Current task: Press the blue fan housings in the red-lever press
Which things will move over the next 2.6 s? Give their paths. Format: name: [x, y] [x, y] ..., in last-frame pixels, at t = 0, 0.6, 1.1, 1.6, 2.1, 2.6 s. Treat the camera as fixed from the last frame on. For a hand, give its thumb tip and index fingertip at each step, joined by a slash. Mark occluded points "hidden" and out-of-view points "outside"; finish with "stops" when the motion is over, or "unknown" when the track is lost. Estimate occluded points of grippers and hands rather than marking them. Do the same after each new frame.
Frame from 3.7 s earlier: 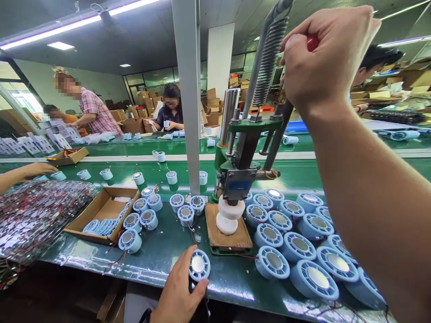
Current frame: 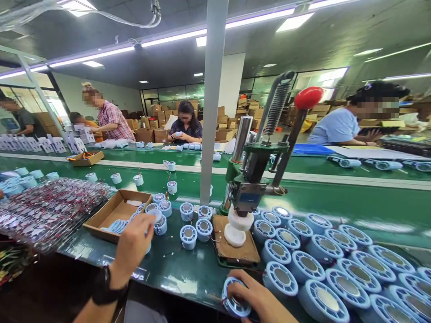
blue fan housing with metal disc: [236, 297] [237, 283] [230, 281] [219, 278] [215, 276] [211, 270]
blue slotted ring cover: [154, 214] [202, 262] [196, 252] stops
left hand: [149, 220]/[154, 215] [199, 275]/[205, 251] [192, 260]/[199, 239] [204, 286]/[239, 258] [214, 291]/[213, 257] [213, 281]/[212, 251]
right hand: outside/[227, 304] [229, 288]/[231, 291] [228, 292]/[224, 270] [219, 288]/[219, 256] [217, 288]/[224, 259] [245, 270]/[231, 240]

